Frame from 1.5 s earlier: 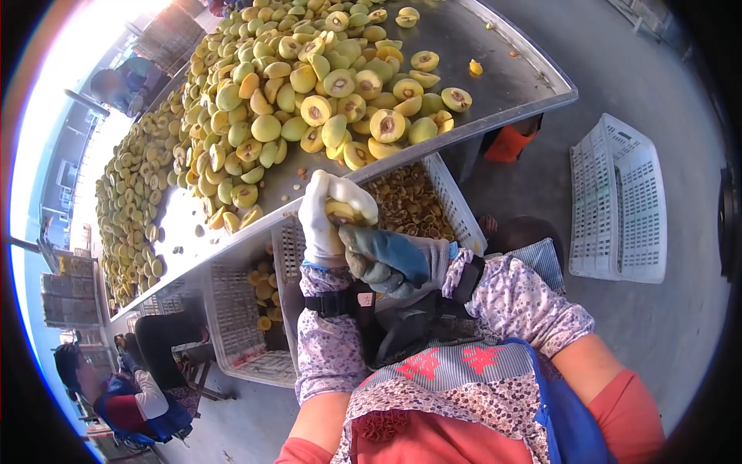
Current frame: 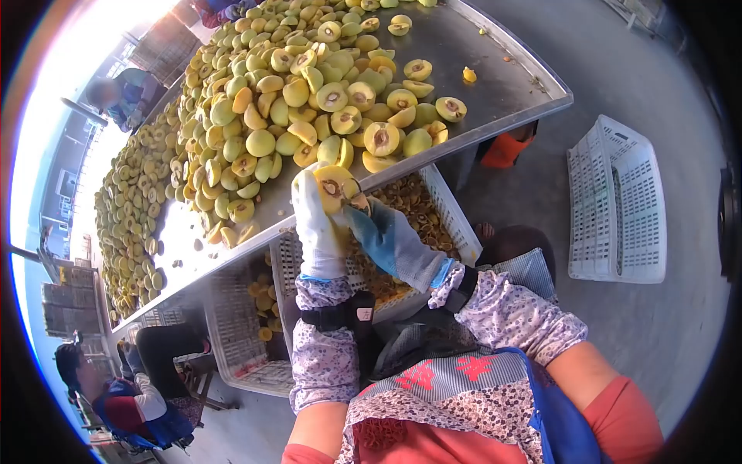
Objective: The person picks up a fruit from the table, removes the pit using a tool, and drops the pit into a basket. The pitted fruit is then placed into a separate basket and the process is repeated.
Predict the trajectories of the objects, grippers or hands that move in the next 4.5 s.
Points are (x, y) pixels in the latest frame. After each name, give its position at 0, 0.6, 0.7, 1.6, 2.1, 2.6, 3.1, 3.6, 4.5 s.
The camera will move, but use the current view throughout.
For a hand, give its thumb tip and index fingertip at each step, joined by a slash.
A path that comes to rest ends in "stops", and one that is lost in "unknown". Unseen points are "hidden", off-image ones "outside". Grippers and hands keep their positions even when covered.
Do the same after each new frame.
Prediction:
metal pitting tool: (357, 200) (347, 207) (348, 206) (349, 220) (348, 232) (342, 233) (339, 239) (346, 257) (359, 227)
yellow-green peach half: (334, 188) (334, 195) (336, 194) (339, 210) (338, 219) (337, 219) (344, 228) (318, 222) hidden
left hand: (309, 171)/(326, 159) (294, 177)/(333, 166) (298, 177)/(334, 166) (317, 178)/(348, 182) (315, 180)/(353, 201) (305, 191)/(346, 196) (311, 191)/(352, 208) (286, 190)/(307, 204) (350, 143)/(332, 134)
right hand: (348, 216)/(347, 216) (339, 222)/(349, 223) (339, 220)/(346, 224) (339, 232)/(351, 251) (340, 235)/(359, 273) (334, 235)/(348, 277) (343, 243)/(360, 282) (333, 267)/(345, 264) (361, 218)/(362, 250)

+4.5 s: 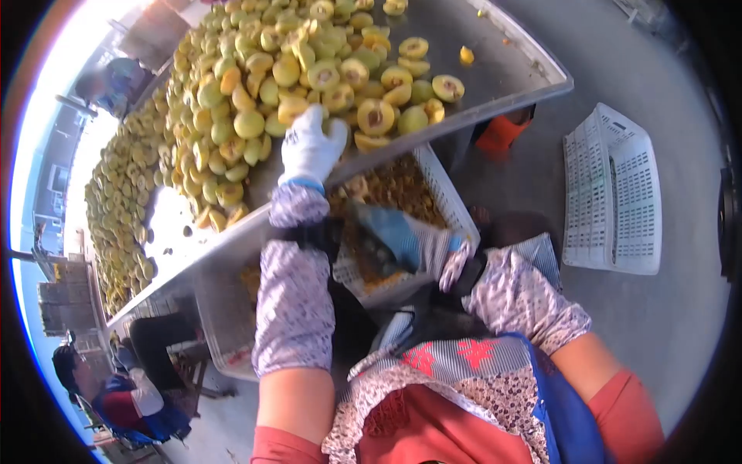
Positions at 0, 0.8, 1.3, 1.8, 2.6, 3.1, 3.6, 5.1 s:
metal pitting tool: (351, 209) (348, 185) (349, 193) (345, 202) (353, 193) (358, 174) (341, 204) (339, 212)
yellow-green peach half: (329, 128) (308, 178) (310, 186) (330, 189) (331, 190) (322, 188) (326, 195) (329, 201)
left hand: (342, 122)/(324, 113) (278, 160)/(305, 148) (270, 171)/(311, 155) (288, 167)/(331, 158) (307, 169)/(323, 146) (302, 181)/(315, 154) (293, 173)/(309, 164) (299, 170)/(312, 154)
right hand: (354, 200)/(354, 233) (341, 202)/(348, 241) (343, 207)/(346, 237) (338, 218)/(345, 214) (339, 210)/(344, 215) (349, 188)/(355, 181) (335, 221)/(351, 219) (327, 225)/(330, 230)

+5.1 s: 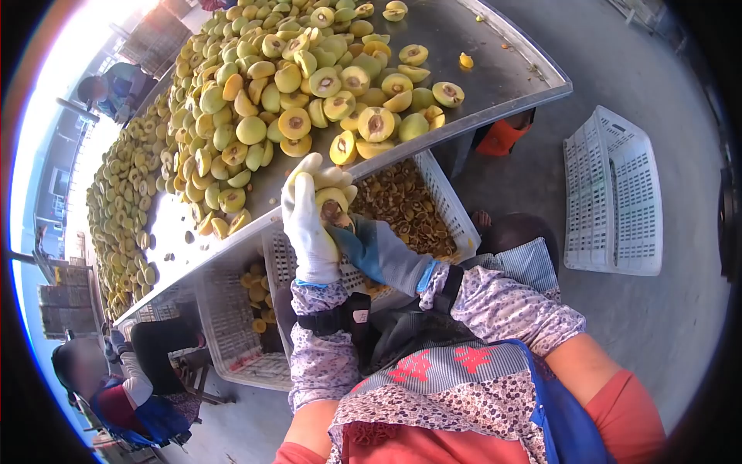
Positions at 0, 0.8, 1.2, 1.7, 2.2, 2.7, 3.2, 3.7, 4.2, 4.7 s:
metal pitting tool: (341, 218) (342, 218) (342, 217) (338, 223) (340, 238) (355, 225) (351, 210) (346, 192) (344, 199) (349, 200)
yellow-green peach half: (330, 206) (330, 208) (332, 206) (340, 211) (345, 214) hidden hidden hidden hidden hidden
yellow-green peach half: (294, 123) (294, 123) (294, 123) (294, 123) (294, 123) (294, 123) (296, 122) (316, 174) (326, 186) (337, 185)
left hand: (301, 176)/(314, 160) (301, 186)/(310, 162) (302, 174)/(317, 156) (315, 175)/(342, 169) (324, 180)/(350, 180) (208, 247)/(200, 244) (298, 142)/(281, 137) (298, 166)/(296, 161) (294, 168)/(319, 155) (306, 168)/(330, 156)
right hand: (328, 231)/(332, 235) (334, 234)/(349, 229) (339, 233)/(355, 232) (340, 224)/(356, 273) (335, 246)/(348, 277) (357, 241)/(370, 232) (370, 239)/(372, 229) (341, 208)/(350, 200) (333, 213)/(348, 212) (337, 213)/(340, 219)

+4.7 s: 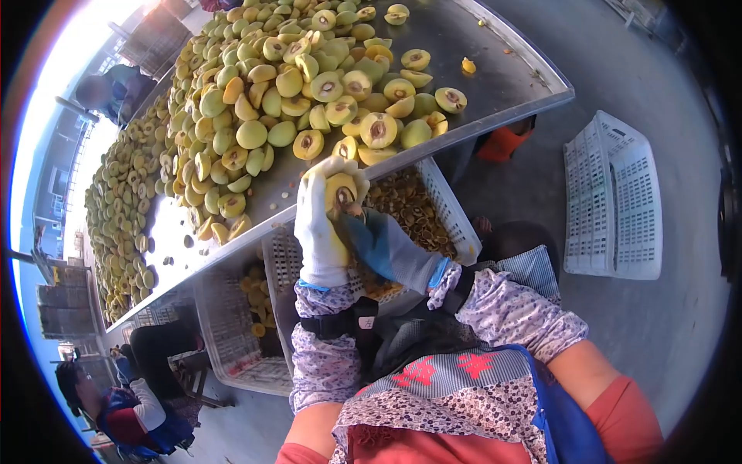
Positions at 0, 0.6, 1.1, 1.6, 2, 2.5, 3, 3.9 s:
metal pitting tool: (351, 208) (349, 209) (350, 217) (350, 214) (354, 221) (351, 223) (353, 211) (352, 225)
yellow-green peach half: (340, 193) (334, 195) (329, 201) (337, 196) (343, 210) (343, 210) (335, 200) (342, 211)
left hand: (309, 175)/(333, 163) (287, 178)/(342, 170) (282, 176)/(340, 175) (290, 174)/(342, 172) (307, 171)/(357, 191) (314, 175)/(355, 182) (315, 179)/(340, 169) (311, 182)/(349, 184)
right hand: (340, 220)/(342, 226) (341, 224)/(354, 211) (344, 234)/(352, 219) (341, 230)/(347, 222) (348, 236)/(358, 226) (345, 238)/(351, 236) (343, 226)/(342, 230) (343, 238)/(349, 243)

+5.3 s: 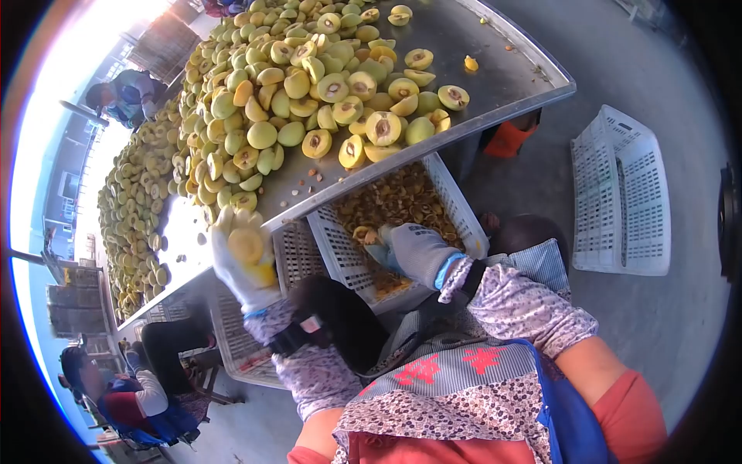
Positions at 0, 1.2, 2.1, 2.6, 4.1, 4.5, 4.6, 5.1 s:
metal pitting tool: (364, 234) (352, 196) (349, 210) (351, 225) (365, 190) (361, 185) (360, 188) (353, 195)
yellow-green peach half: (317, 144) (328, 184) (338, 197) (354, 211) hidden hidden hidden hidden
yellow-green peach half: (351, 152) (351, 152) (351, 152) (351, 152) (335, 143) (332, 175) (334, 177) (339, 181)
left hand: (219, 224)/(229, 210) (291, 165)/(319, 156) (305, 173)/(332, 169) (343, 173)/(369, 202) (329, 146)/(323, 131) (319, 165)/(322, 150) (299, 162)/(325, 149) (299, 164)/(336, 152)
right hand: (368, 253)/(378, 244) (345, 213)/(359, 214) (342, 225)/(348, 229) (343, 234)/(370, 260) (362, 205)/(375, 198) (351, 203)/(353, 200) (351, 204)/(352, 199) (346, 210)/(358, 208)

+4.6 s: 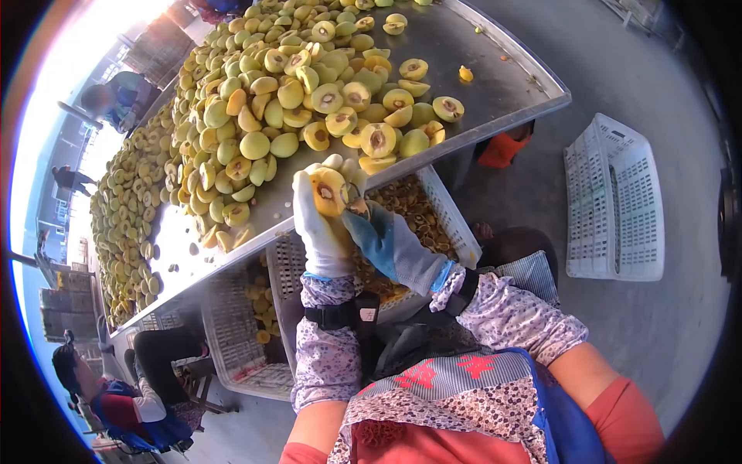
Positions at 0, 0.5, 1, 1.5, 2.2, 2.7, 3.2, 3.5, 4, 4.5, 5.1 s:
metal pitting tool: (355, 202) (347, 209) (353, 212) (353, 212) (348, 230) (349, 235) (353, 240) (351, 235) (340, 241) (373, 246) hidden
yellow-green peach half: (328, 191) (333, 195) (341, 199) (343, 199) (344, 216) (352, 220) (358, 223) (354, 221) (349, 228) (242, 258) hidden
left hand: (293, 176)/(319, 162) (293, 177)/(330, 165) (313, 180)/(339, 172) (315, 185)/(337, 173) (323, 179)/(356, 203) (335, 183)/(363, 205) (342, 186)/(370, 210) (325, 182)/(359, 205) (317, 190)/(350, 205) (238, 234)/(237, 231) (329, 142)/(310, 122)
right hand: (345, 218)/(346, 213) (341, 224)/(352, 222) (342, 226)/(349, 218) (345, 222)/(344, 234) (340, 237)/(361, 269) (347, 240)/(365, 281) (345, 241)/(367, 280) (345, 241)/(360, 283) (341, 241)/(342, 264) (367, 259)/(379, 255) (369, 253)/(381, 241)

